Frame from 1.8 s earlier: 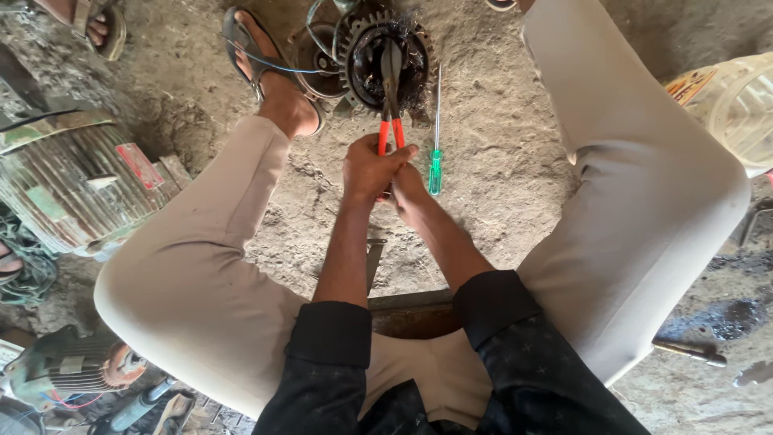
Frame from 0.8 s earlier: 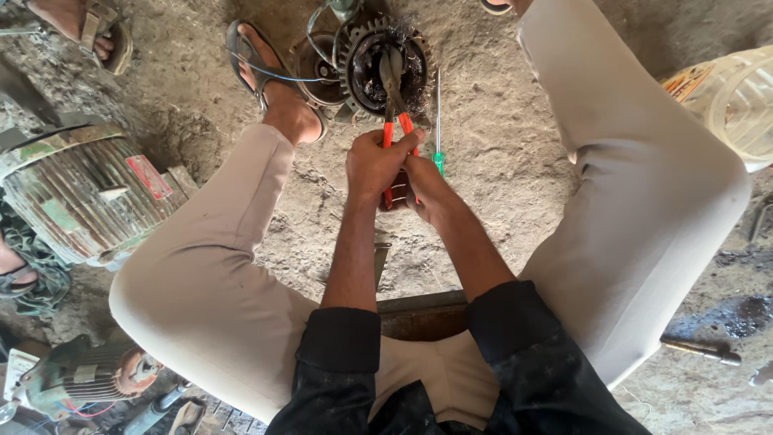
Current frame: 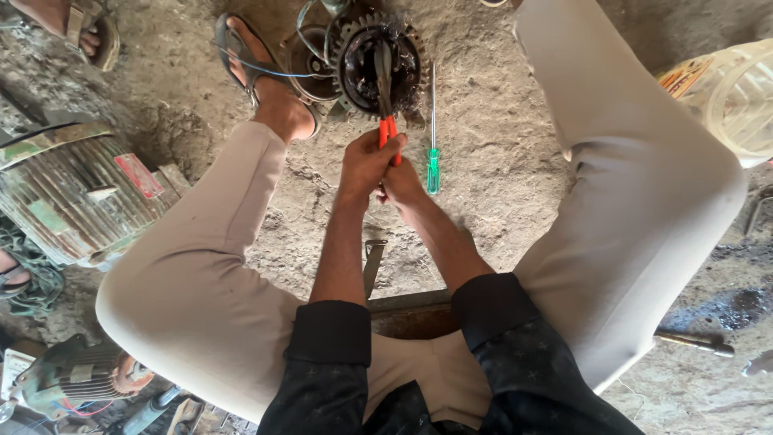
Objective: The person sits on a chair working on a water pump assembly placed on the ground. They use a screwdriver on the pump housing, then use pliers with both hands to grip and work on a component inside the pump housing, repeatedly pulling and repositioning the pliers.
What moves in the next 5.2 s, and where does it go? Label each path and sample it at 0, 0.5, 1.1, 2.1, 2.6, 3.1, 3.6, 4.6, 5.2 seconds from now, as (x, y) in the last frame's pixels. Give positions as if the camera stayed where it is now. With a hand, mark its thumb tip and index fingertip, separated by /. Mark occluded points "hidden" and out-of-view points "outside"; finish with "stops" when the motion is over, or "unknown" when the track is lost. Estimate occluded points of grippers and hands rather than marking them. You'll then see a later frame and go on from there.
red-handled pliers: (385, 109) (384, 118) (387, 106) (390, 109) (387, 99) (387, 115) (391, 118) (390, 109) (405, 110)
left hand: (402, 137)/(395, 135) (404, 139)/(397, 131) (409, 126)/(398, 125) (406, 129)/(403, 121) (407, 124)/(394, 124) (400, 138)/(400, 139) (406, 140)/(407, 143) (360, 127)/(371, 129) (339, 129)/(331, 126)
right hand: (371, 154)/(367, 169) (372, 147)/(364, 164) (379, 146)/(367, 157) (368, 143)/(368, 153) (382, 134)/(369, 146) (372, 151)/(373, 148) (368, 147)/(372, 156) (373, 145)/(373, 150) (393, 157)/(421, 153)

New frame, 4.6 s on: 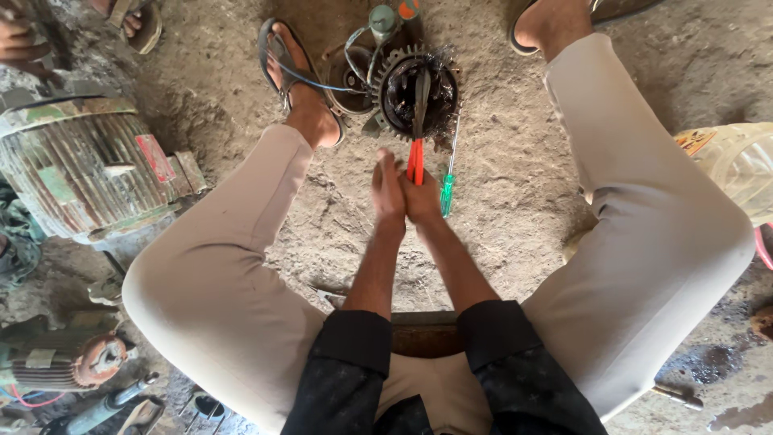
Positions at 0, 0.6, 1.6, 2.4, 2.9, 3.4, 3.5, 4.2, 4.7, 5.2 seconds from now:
left hand: (388, 145)/(394, 148) (366, 144)/(356, 140) (400, 157)/(373, 123) (396, 159)/(369, 120) (395, 160)/(369, 120) (395, 160)/(368, 118) (394, 161)/(368, 119) (397, 156)/(368, 116) (406, 148)/(368, 143) (436, 155)/(430, 171)
right hand: (396, 164)/(395, 169) (412, 178)/(439, 178) (410, 183)/(430, 174) (405, 187)/(403, 178) (405, 183)/(407, 174) (405, 184)/(410, 171) (405, 184)/(411, 171) (405, 182)/(411, 170) (408, 179)/(411, 176) (410, 178)/(407, 184)

